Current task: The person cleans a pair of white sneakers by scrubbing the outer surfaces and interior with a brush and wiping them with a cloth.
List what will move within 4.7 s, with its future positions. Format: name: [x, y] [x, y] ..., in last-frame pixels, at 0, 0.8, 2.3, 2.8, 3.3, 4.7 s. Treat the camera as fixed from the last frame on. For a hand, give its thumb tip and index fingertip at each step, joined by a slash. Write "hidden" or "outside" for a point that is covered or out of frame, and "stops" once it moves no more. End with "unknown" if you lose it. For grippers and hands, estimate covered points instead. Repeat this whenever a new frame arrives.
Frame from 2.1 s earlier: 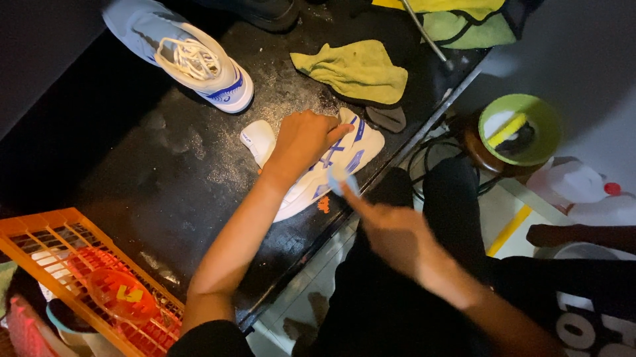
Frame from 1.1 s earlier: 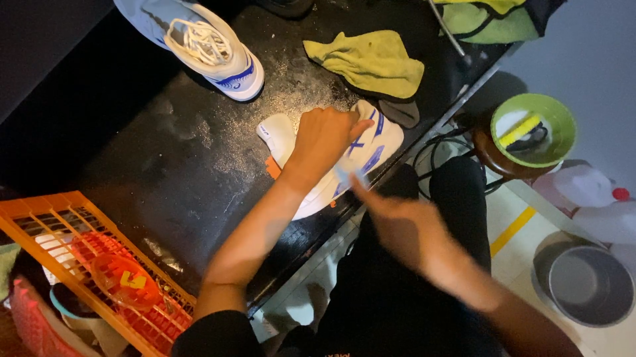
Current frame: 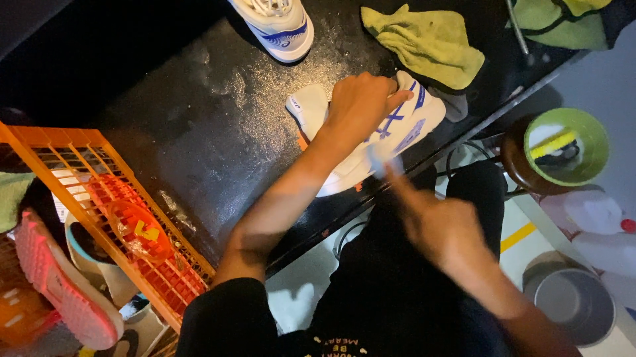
unlaced white sneaker with blue stripes: [373, 139] [373, 142] [337, 118] [333, 121] [332, 126] [329, 126]
blue-handled scrub brush: [390, 177] [369, 200] [474, 44] hidden hidden [353, 72]
olive-green cloth with black trim: [427, 45] [427, 45] [421, 37] [441, 39] [469, 43] [396, 124]
left hand: [409, 94]/[384, 104] [407, 116]/[388, 104] [371, 67]/[342, 85] [371, 66]/[338, 81] [378, 71]/[338, 77] [361, 68]/[350, 79]
right hand: [411, 217]/[392, 168] [391, 233]/[360, 197] [469, 69]/[472, 63] unknown

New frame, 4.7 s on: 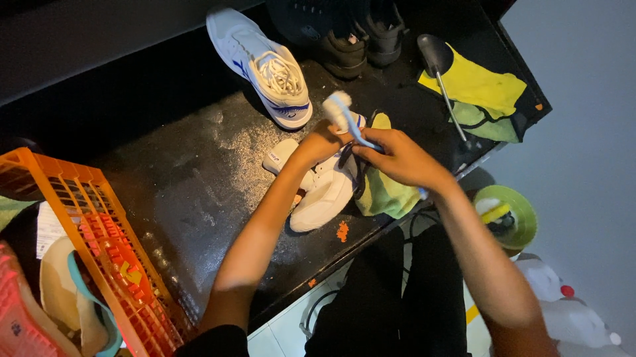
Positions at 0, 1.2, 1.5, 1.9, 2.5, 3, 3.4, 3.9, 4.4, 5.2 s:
unlaced white sneaker with blue stripes: [326, 180] [329, 173] [322, 178] [327, 180] [335, 180] [347, 165] [357, 168] [352, 178] [347, 181] [345, 182]
blue-handled scrub brush: [360, 136] [385, 120] [379, 134] [377, 153] [372, 185] [326, 250] [341, 296] [441, 114] [377, 181] [421, 121]
olive-green cloth with black trim: [386, 178] [367, 186] [363, 188] [366, 184] [379, 180] [377, 189] [363, 209] [398, 156] [380, 189] [391, 173]
left hand: [355, 137]/[345, 146] [363, 123]/[353, 140] [360, 126]/[353, 140] [364, 123]/[358, 141] [364, 124]/[345, 141] [365, 126]/[344, 142] [368, 127]/[348, 141] [360, 132]/[345, 139] [367, 127]/[348, 144] [371, 128]/[349, 141]
right hand: [352, 148]/[352, 153] [377, 137]/[379, 115] [374, 146]/[375, 126] [373, 163]/[369, 133] [362, 186]/[354, 174] [335, 231]/[326, 212] [326, 252]/[317, 253] [427, 126]/[422, 111] [372, 179]/[365, 172] [406, 141]/[402, 128]

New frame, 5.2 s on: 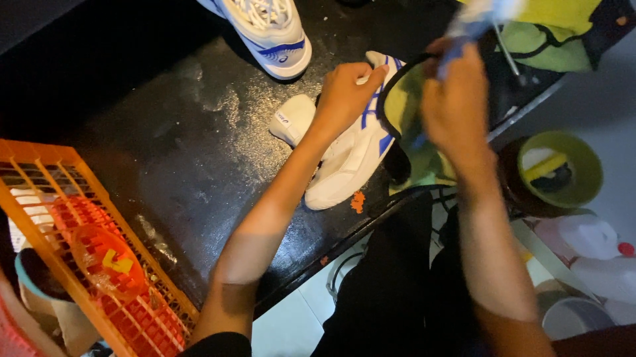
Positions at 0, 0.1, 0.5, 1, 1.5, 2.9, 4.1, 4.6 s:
unlaced white sneaker with blue stripes: [353, 141] [357, 137] [360, 139] [356, 138] [360, 137] [357, 137] [355, 137] [379, 153]
blue-handled scrub brush: [459, 42] [416, 64] [453, 155] [450, 68] [388, 237] [478, 202] [527, 156] [466, 214]
olive-green cloth with black trim: [412, 124] [416, 155] [399, 164] [412, 138] [400, 181] [399, 179] [441, 72] [441, 72]
left hand: [385, 64]/[354, 85] [385, 64]/[356, 87] [385, 68]/[369, 93] [383, 68]/[369, 92] [383, 69]/[371, 93] [378, 71]/[365, 98] [391, 119]/[363, 121] [440, 161]/[411, 147]
right hand: [436, 76]/[429, 56] [412, 89]/[410, 68] [395, 156]/[382, 158] [426, 83]/[419, 76] [357, 212]/[341, 210] [417, 185]/[404, 184] [485, 155]/[486, 145] [469, 198]/[461, 175]

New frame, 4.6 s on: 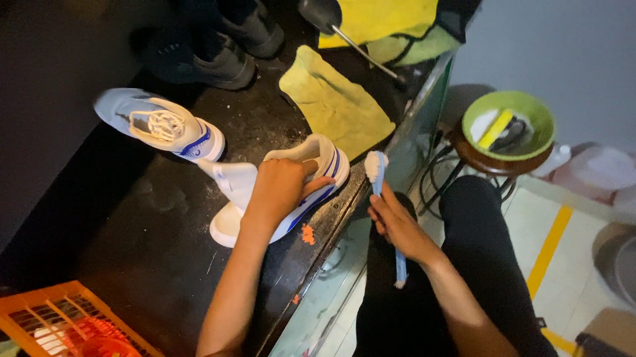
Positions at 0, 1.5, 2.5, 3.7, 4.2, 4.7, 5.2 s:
unlaced white sneaker with blue stripes: [281, 193] [293, 192] [294, 190] [293, 197] [268, 194] [243, 166] [217, 179]
blue-handled scrub brush: [386, 210] [352, 214] [353, 202] [358, 198] [390, 215] [389, 205] [363, 202]
left hand: [331, 179]/[309, 177] [351, 152]/[339, 162] [347, 149]/[337, 156] [349, 155]/[338, 165] [281, 160]/[290, 170] [221, 129]/[240, 132] [181, 115]/[188, 159]
right hand: [376, 197]/[372, 178] [350, 209]/[350, 183] [349, 205]/[352, 179] [355, 199]/[354, 172] [386, 219]/[379, 183] [387, 214]/[385, 178] [371, 226]/[358, 191]

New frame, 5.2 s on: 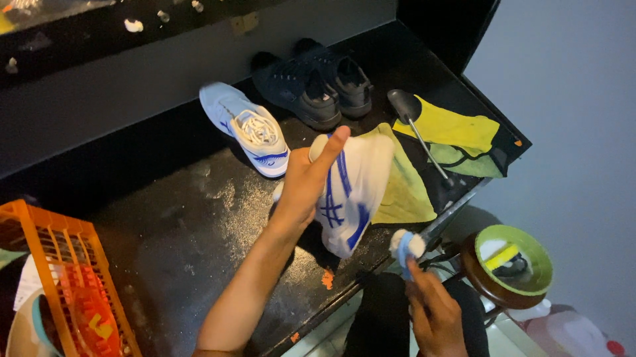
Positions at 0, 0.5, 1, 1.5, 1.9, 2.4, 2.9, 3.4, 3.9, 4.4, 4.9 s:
unlaced white sneaker with blue stripes: [343, 193] [344, 204] [340, 212] [345, 214] [347, 214] [338, 207] [333, 200] [336, 208] [339, 203] [352, 214] [366, 217]
blue-handled scrub brush: [409, 268] [431, 264] [423, 262] [417, 273] [423, 259] [425, 273] [425, 271] [429, 280] [429, 271] [428, 287] [402, 273]
left hand: [347, 136]/[329, 168] [390, 188]/[351, 209] [393, 210]/[348, 217] [404, 206]/[367, 212] [405, 206]/[374, 212] [408, 211]/[381, 216] [407, 205]/[378, 217] [405, 209]/[375, 220] [406, 209]/[377, 220] [402, 214]/[363, 223] [405, 224]/[363, 225]
right hand: [409, 292]/[409, 256] [445, 293]/[425, 262] [428, 293]/[426, 259] [424, 306]/[414, 270] [429, 296]/[425, 256] [425, 308]/[421, 274] [423, 296]/[424, 262] [429, 303]/[433, 270] [427, 300]/[428, 265] [425, 314]/[427, 279] [408, 308]/[402, 268]

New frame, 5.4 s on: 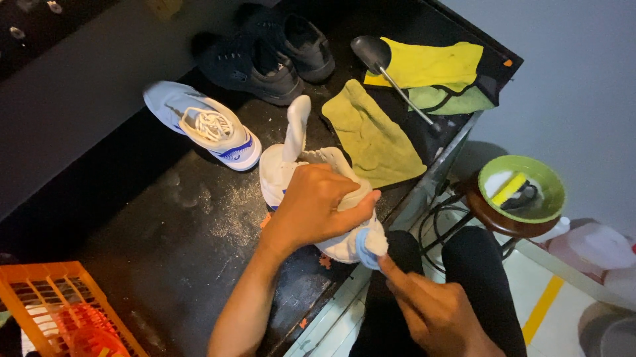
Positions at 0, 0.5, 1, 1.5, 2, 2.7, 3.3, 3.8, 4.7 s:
unlaced white sneaker with blue stripes: [318, 198] [319, 195] [306, 192] [302, 192] [302, 190] [305, 192] [315, 199] [304, 198] [316, 198]
blue-handled scrub brush: [383, 263] [410, 226] [391, 263] [410, 235] [414, 256] [411, 239] [408, 238] [381, 251] [379, 250]
left hand: [378, 195]/[332, 210] [369, 175]/[336, 201] [377, 187]/[347, 205] [373, 185]/[346, 202] [378, 191]/[346, 206] [350, 173]/[319, 202] [339, 152]/[314, 189] [312, 140]/[285, 179] [320, 204]/[312, 205]
right hand: [401, 290]/[388, 255] [410, 260]/[412, 219] [403, 288]/[396, 254] [408, 270]/[407, 230] [414, 282]/[413, 243] [411, 274]/[412, 238] [414, 267]/[411, 238] [396, 273]/[385, 251] [385, 279]/[376, 235]

